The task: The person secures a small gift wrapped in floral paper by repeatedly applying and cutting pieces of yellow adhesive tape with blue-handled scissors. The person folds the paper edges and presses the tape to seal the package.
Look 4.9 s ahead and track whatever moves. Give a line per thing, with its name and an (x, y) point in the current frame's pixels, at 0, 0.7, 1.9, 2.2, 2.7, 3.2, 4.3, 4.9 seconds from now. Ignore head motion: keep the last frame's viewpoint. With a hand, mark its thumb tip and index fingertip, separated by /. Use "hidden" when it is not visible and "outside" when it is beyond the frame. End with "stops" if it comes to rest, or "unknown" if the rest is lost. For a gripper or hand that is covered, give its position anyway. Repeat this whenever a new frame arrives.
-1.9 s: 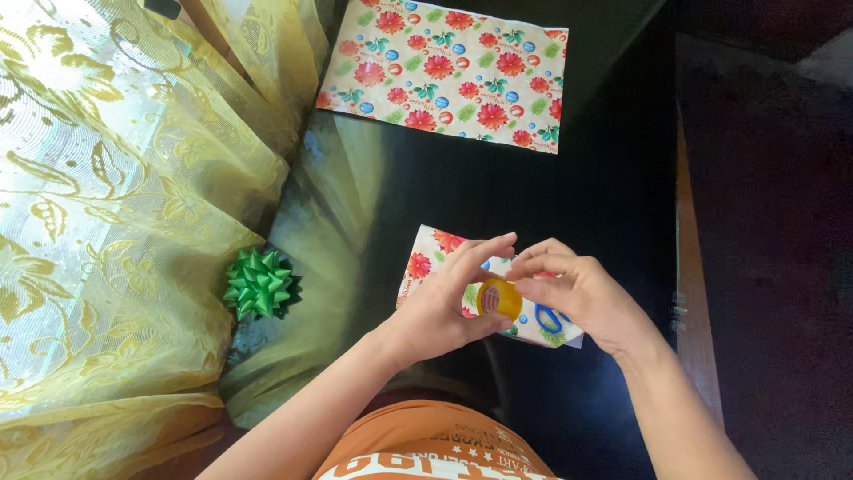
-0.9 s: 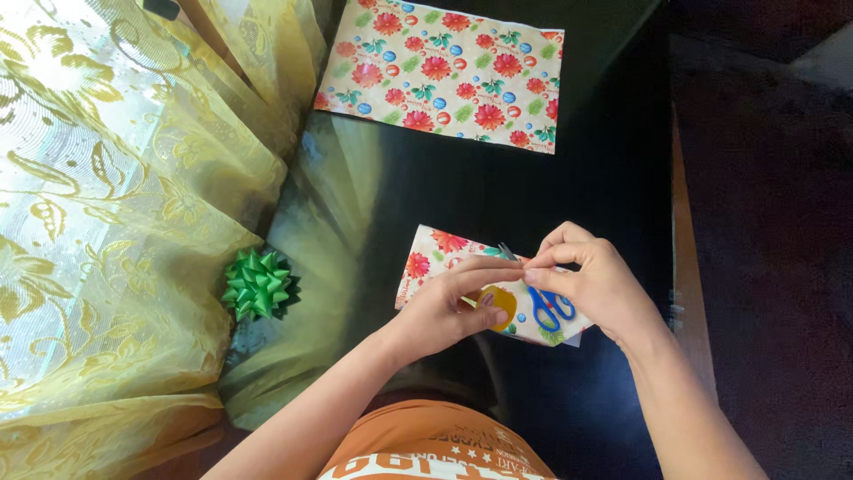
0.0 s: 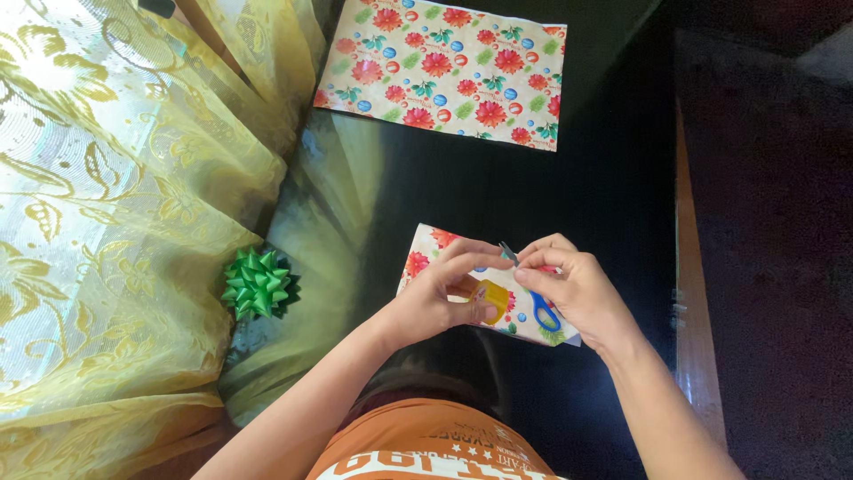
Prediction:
yellow tape roll: (490, 301) (492, 298) (471, 290) (479, 300) (486, 306) (488, 309) (479, 304) (508, 322)
blue-handled scissors: (537, 299) (539, 289) (582, 319) (578, 317) (571, 312) (571, 311) (534, 300) (533, 294)
small piece of clear tape: hidden hidden hidden hidden hidden (508, 273) (497, 251) (541, 267)
left hand: (491, 316)/(508, 266) (489, 310)/(506, 262) (473, 298)/(487, 245) (481, 306)/(500, 255) (488, 315)/(509, 262) (491, 318)/(513, 267) (478, 320)/(498, 240) (512, 345)/(540, 263)
right hand: (517, 276)/(516, 280) (543, 299)/(552, 283) (611, 353)/(582, 310) (603, 346)/(576, 310) (598, 343)/(575, 308) (598, 340)/(576, 307) (545, 313)/(543, 305) (552, 271)/(546, 270)

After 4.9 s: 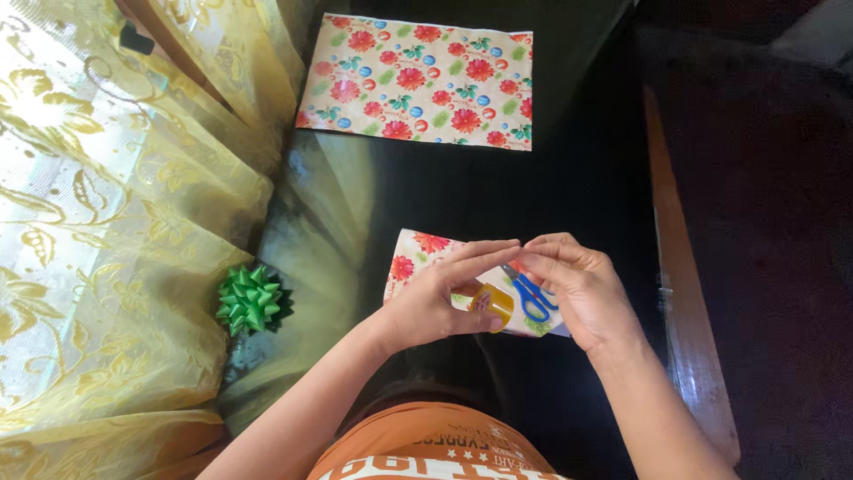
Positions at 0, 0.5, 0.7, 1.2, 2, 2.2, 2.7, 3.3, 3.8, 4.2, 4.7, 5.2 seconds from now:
yellow tape roll: (492, 307) (536, 327) (525, 323) (504, 303) (508, 298) (510, 296) (506, 297) (495, 285) (492, 292) (482, 303) stops
small piece of clear tape: (520, 253) (572, 270) (605, 277) (650, 325) (639, 323) (640, 324) (640, 320) hidden hidden hidden hidden hidden
left hand: (497, 328)/(517, 249) (538, 349)/(567, 243) (522, 341)/(539, 237) (500, 316)/(502, 216) (503, 313)/(505, 219) (504, 311)/(507, 218) (501, 312)/(504, 220) (493, 307)/(476, 207) (490, 322)/(472, 207) (486, 332)/(471, 215) (490, 334)/(494, 256) (494, 310)/(489, 295)
right hand: (532, 258)/(527, 257) (577, 281)/(574, 285) (616, 283)/(612, 285) (665, 327)/(658, 328) (644, 326)/(645, 328) (643, 326)/(645, 330) (647, 321)/(667, 321) (624, 272)/(624, 260) (511, 294)/(501, 266) (504, 303)/(509, 295) (509, 288)/(515, 290) (510, 279)/(521, 286)

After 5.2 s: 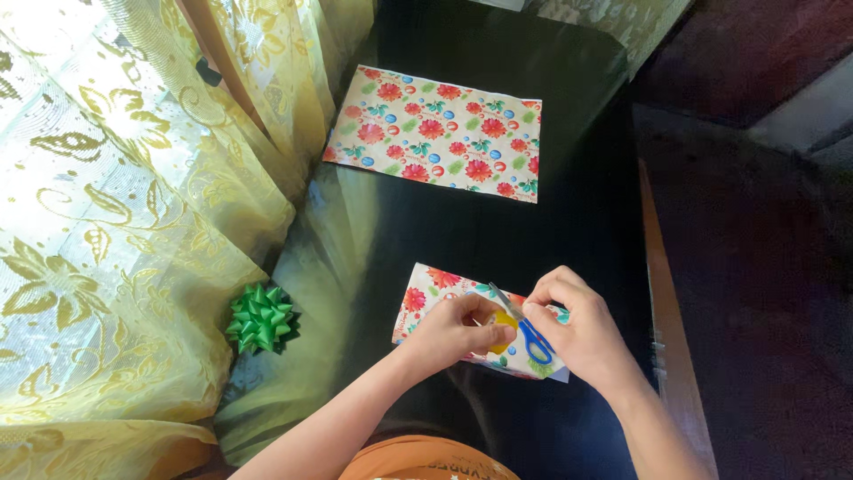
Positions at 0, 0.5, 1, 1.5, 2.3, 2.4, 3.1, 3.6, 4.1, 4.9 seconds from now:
yellow tape roll: (500, 331) (510, 329) (506, 332) (502, 332) (489, 329) (490, 330) (479, 324) (486, 325) (490, 331) (490, 336)
blue-handled scissors: (526, 328) (526, 328) (526, 328) (526, 328) (526, 326) (525, 325) (577, 324) (571, 325) (566, 324) (564, 328)
left hand: (510, 333)/(503, 321) (516, 340)/(521, 312) (508, 342)/(532, 296) (505, 345)/(527, 295) (496, 331)/(503, 280) (495, 333)/(503, 281) (485, 330)/(495, 274) (490, 334)/(501, 276) (496, 339)/(510, 280) (495, 345)/(508, 282)
right hand: (527, 306)/(537, 313) (543, 289)/(543, 298) (537, 294)/(539, 297) (532, 297)/(534, 301) (536, 345)/(541, 323) (537, 342)/(539, 326) (599, 351)/(575, 328) (595, 344)/(571, 325) (592, 343)/(569, 327) (587, 340)/(573, 330)

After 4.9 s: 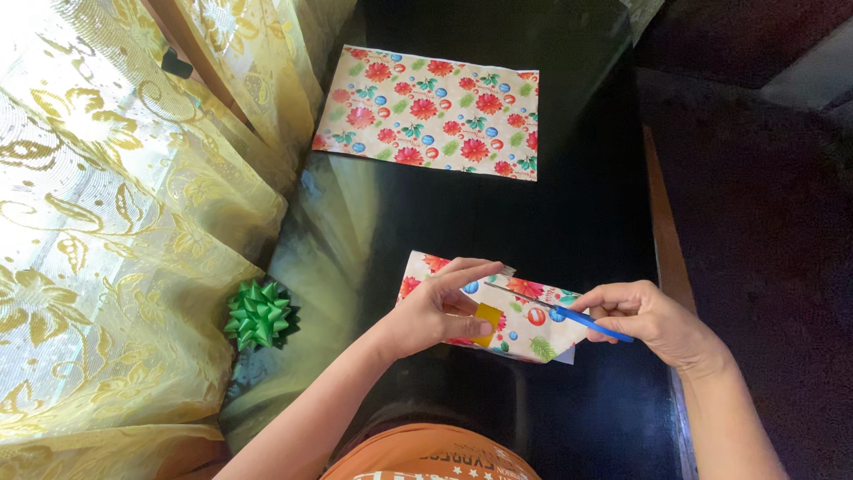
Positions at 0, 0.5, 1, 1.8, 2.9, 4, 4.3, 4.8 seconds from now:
yellow tape roll: (485, 324) (468, 319) (481, 315) (502, 335) (488, 322) (487, 318) (486, 318) (502, 317)
blue-handled scissors: (562, 311) (562, 302) (533, 306) stops
small piece of clear tape: (507, 271) (483, 263) (493, 258) (529, 274) (652, 343) (637, 363) (632, 360) hidden
left hand: (490, 333)/(502, 268) (472, 329)/(478, 258) (483, 335)/(490, 250) (503, 360)/(533, 278) (487, 338)/(493, 257) (481, 337)/(495, 255) (480, 335)/(493, 254) (499, 340)/(500, 248)
right hand: (587, 322)/(572, 312) (575, 325)/(567, 306) (528, 300)/(525, 289) (537, 279)/(533, 280) (662, 345)/(656, 347) (637, 366)/(642, 368) (634, 364)/(659, 361) (582, 309)/(579, 294)

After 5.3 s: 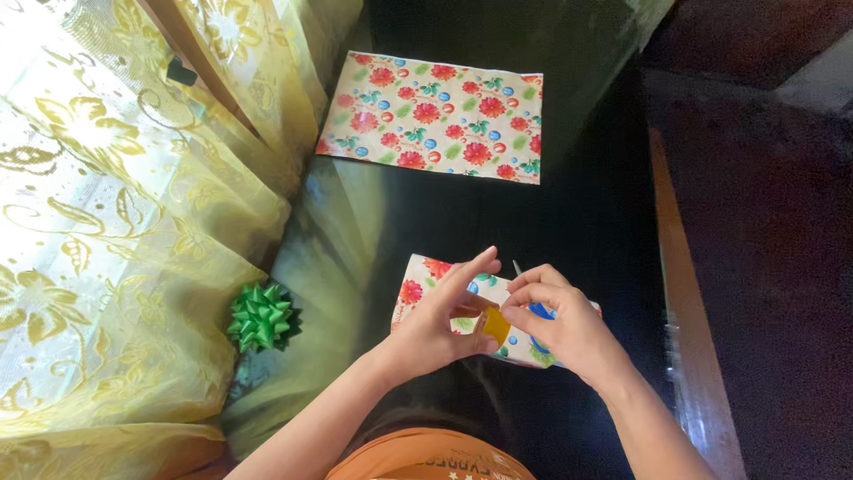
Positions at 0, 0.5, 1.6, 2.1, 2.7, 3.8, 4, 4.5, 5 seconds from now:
yellow tape roll: (493, 327) (506, 326) (494, 342) (500, 345) (491, 338) (469, 322) (467, 322) (472, 331) (472, 332)
blue-handled scissors: (534, 305) (534, 305) (534, 305) (534, 305) (534, 305) (565, 323) (564, 326) (550, 324) (548, 325)
left hand: (493, 352)/(493, 248) (499, 346)/(498, 264) (490, 342)/(496, 321) (492, 353)/(518, 302) (486, 348)/(503, 290) (465, 328)/(478, 274) (461, 328)/(479, 273) (466, 335)/(486, 282) (465, 338)/(487, 284)
right hand: (506, 314)/(508, 311) (520, 299)/(526, 303) (518, 299)/(526, 301) (524, 301)/(531, 302) (543, 312)/(546, 308) (598, 339)/(568, 324) (603, 337)/(575, 328) (586, 332)/(561, 325) (585, 336)/(560, 324)

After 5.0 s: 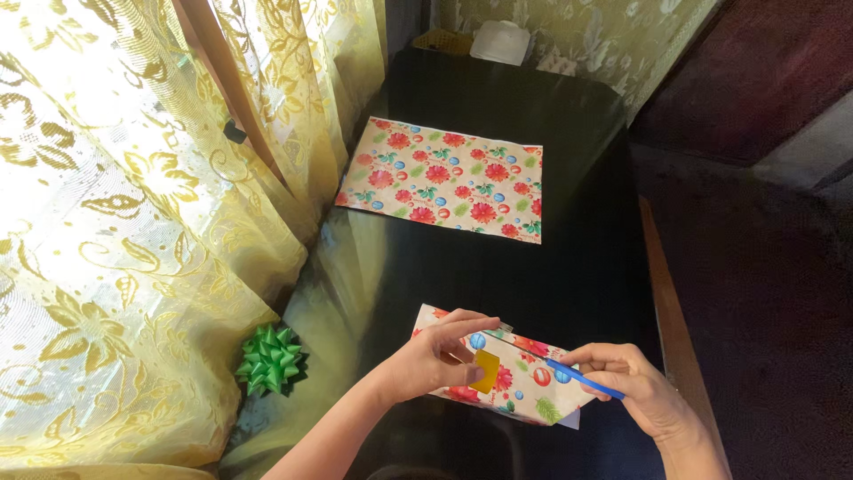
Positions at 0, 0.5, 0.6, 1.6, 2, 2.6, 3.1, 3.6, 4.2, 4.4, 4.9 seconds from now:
yellow tape roll: (484, 371) (485, 372) (484, 372) (483, 375) (478, 372) (472, 362) (492, 381) (499, 390) (494, 386) (493, 380) (494, 378)
blue-handled scissors: (556, 365) (558, 366) (558, 365) (561, 369) (560, 375) (516, 366) stops
small piece of clear tape: hidden hidden hidden (504, 332) (496, 321) (484, 307) (511, 329) (525, 337) (635, 372) (671, 417) (664, 439)
left hand: (477, 376)/(497, 324) (480, 379)/(500, 326) (480, 378)/(498, 325) (478, 382)/(499, 328) (470, 377)/(489, 320) (468, 372)/(478, 304) (486, 392)/(512, 326) (490, 409)/(526, 335) (484, 393)/(513, 319) (487, 392)/(509, 316) (490, 389)/(507, 311)
right hand: (591, 377)/(566, 365) (592, 378)/(565, 367) (592, 380)/(562, 368) (591, 380)/(566, 365) (591, 386)/(570, 375) (523, 389)/(523, 365) (526, 330)/(516, 332) (535, 339)/(529, 343) (649, 374)/(642, 374) (688, 414)/(679, 416) (663, 435)/(665, 438)

